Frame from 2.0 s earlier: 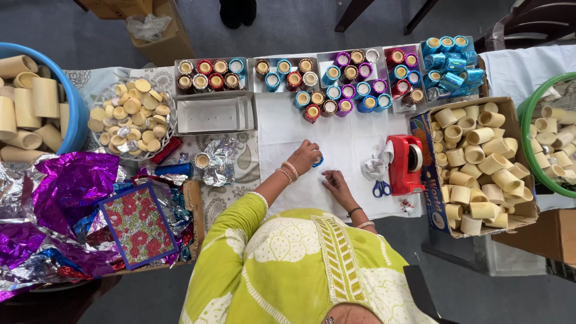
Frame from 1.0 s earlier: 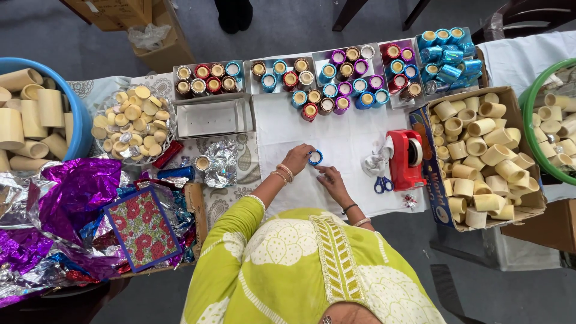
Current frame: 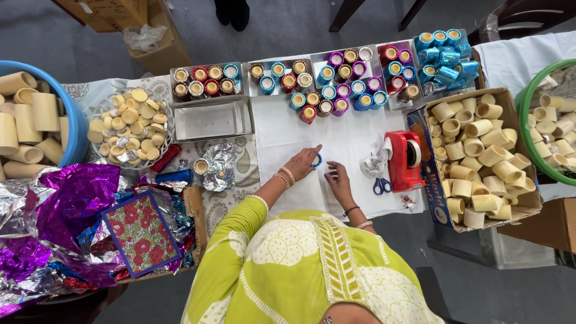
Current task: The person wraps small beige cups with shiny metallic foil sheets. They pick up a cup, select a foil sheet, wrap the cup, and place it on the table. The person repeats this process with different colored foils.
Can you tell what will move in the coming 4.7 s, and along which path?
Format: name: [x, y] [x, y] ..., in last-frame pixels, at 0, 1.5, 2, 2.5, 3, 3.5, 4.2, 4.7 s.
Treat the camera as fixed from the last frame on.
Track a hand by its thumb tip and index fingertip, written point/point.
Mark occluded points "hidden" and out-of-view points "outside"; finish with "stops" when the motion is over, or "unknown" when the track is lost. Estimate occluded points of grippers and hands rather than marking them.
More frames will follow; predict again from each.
blue foil-wrapped cup: [316, 160] [316, 161] [350, 130] [356, 115] stops
left hand: [314, 169]/[321, 144] [291, 181]/[293, 160] [289, 181]/[290, 163] [288, 181]/[290, 164] [289, 181]/[291, 164] [289, 179]/[291, 162] [292, 183]/[293, 164] [285, 194]/[286, 175]
right hand: [324, 175]/[327, 164] [311, 169]/[316, 150] [337, 133]/[355, 127] [343, 117]/[365, 114] [350, 135]/[366, 125] [343, 188]/[343, 178] [450, 178]/[456, 175] [455, 176]/[453, 172]

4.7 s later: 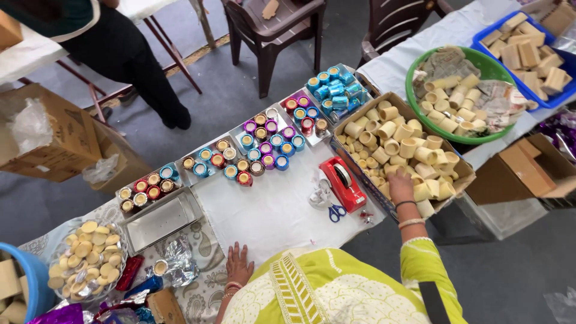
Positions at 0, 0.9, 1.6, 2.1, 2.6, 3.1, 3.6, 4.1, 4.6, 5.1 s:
small beige cup: [393, 171] [274, 221] [262, 235] [262, 237] [260, 237] [253, 229] [247, 209] [252, 215] [245, 218] [240, 230]
crumpled white wiping cloth: [320, 193] [320, 193] [289, 198] [267, 231] [260, 234] [277, 243] [252, 209] [269, 224] [311, 182] [309, 196]
left hand: [253, 262]/[246, 243] [286, 230]/[277, 213] [275, 239]/[265, 227] [271, 235]/[262, 220] [274, 240]/[267, 222] [257, 226]/[255, 213] [255, 204]/[254, 200] [267, 217]/[255, 206] [260, 220]/[246, 203] [244, 243]/[233, 232]
right hand: [393, 180]/[391, 176] [288, 213]/[286, 211] [295, 202]/[293, 190] [272, 231]/[263, 224] [270, 231]/[259, 228] [274, 236]/[267, 233] [262, 224]/[244, 211] [272, 205]/[264, 206] [314, 187]/[311, 172] [310, 202]/[306, 188]

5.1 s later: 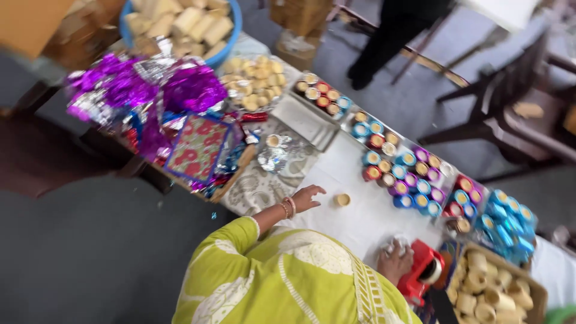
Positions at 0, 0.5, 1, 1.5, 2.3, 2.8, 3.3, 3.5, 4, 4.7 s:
floral pad with blue border: [197, 148] [195, 141] [196, 138] [185, 137] [193, 145] stops
left hand: [319, 205]/[325, 191] [228, 158]/[229, 152] [215, 151]/[205, 135] [203, 154]/[193, 138] [212, 168]/[213, 155] [219, 164]/[215, 156] [217, 170]/[223, 150] [216, 171]/[224, 160] stops
right hand: [384, 249]/[396, 239] [348, 227]/[349, 217] [321, 185]/[317, 180] [252, 139]/[252, 129] [217, 186]/[212, 181] [239, 145]/[234, 131] [232, 163]/[228, 157] [239, 139]/[239, 127] [247, 139]/[245, 133] [234, 127]/[228, 108]

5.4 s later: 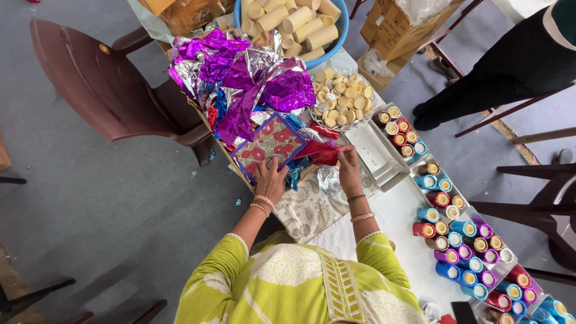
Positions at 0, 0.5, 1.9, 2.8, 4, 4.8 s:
floral pad with blue border: [268, 148] [267, 151] [278, 154] stops
red foil sheet: [320, 152] [362, 139] [397, 247] [395, 257] [397, 260] [395, 247]
left hand: [281, 175]/[284, 168] [281, 179]/[283, 172] [386, 226]/[385, 223] [414, 242]/[413, 242] [418, 245]/[420, 243] [395, 230]/[390, 228]
right hand: [340, 151]/[339, 149] [364, 154]/[360, 148] [435, 256]/[431, 254] [429, 252]/[430, 247] [410, 252]/[425, 247] [436, 259]/[433, 252]

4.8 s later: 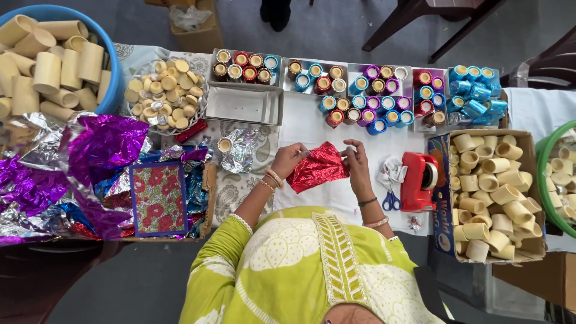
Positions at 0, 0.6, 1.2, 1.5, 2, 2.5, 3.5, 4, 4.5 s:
red foil sheet: [318, 167] [319, 158] [324, 175] [330, 163] [330, 164] [334, 175] [199, 210] [126, 225] hidden
left hand: [308, 153]/[305, 154] [301, 147]/[300, 148] [313, 160]/[311, 158] [325, 155]/[326, 156] [318, 149]/[318, 151] [331, 167]/[329, 155] [198, 220]/[191, 218] [132, 225]/[127, 230] [141, 218]/[125, 230]
right hand: [349, 148]/[345, 143] [329, 164]/[332, 150] [344, 150]/[342, 147] [334, 157]/[333, 155] [359, 160]/[358, 157] [337, 170]/[338, 158] [242, 194]/[238, 194] [239, 190]/[237, 191] [241, 174]/[239, 175]

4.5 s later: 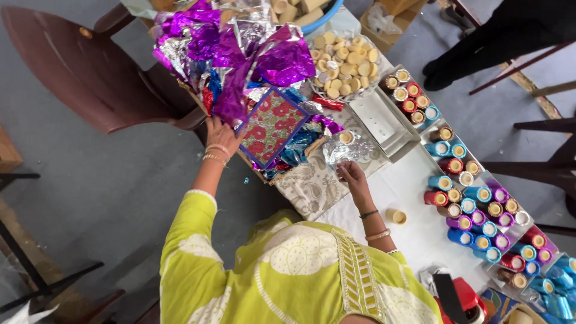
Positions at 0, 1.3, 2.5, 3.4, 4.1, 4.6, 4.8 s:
left hand: [245, 131]/[224, 129] [326, 178]/[340, 173] [330, 175]/[334, 172] [330, 176]/[333, 176] [331, 179]/[334, 176] [325, 173]/[331, 172] [327, 173]/[332, 169]
right hand: [342, 167]/[338, 167] [388, 191]/[390, 187] [342, 177]/[341, 173] [341, 173]/[341, 165] [341, 173]/[341, 167] [339, 182]/[342, 167] [338, 174]/[340, 167]

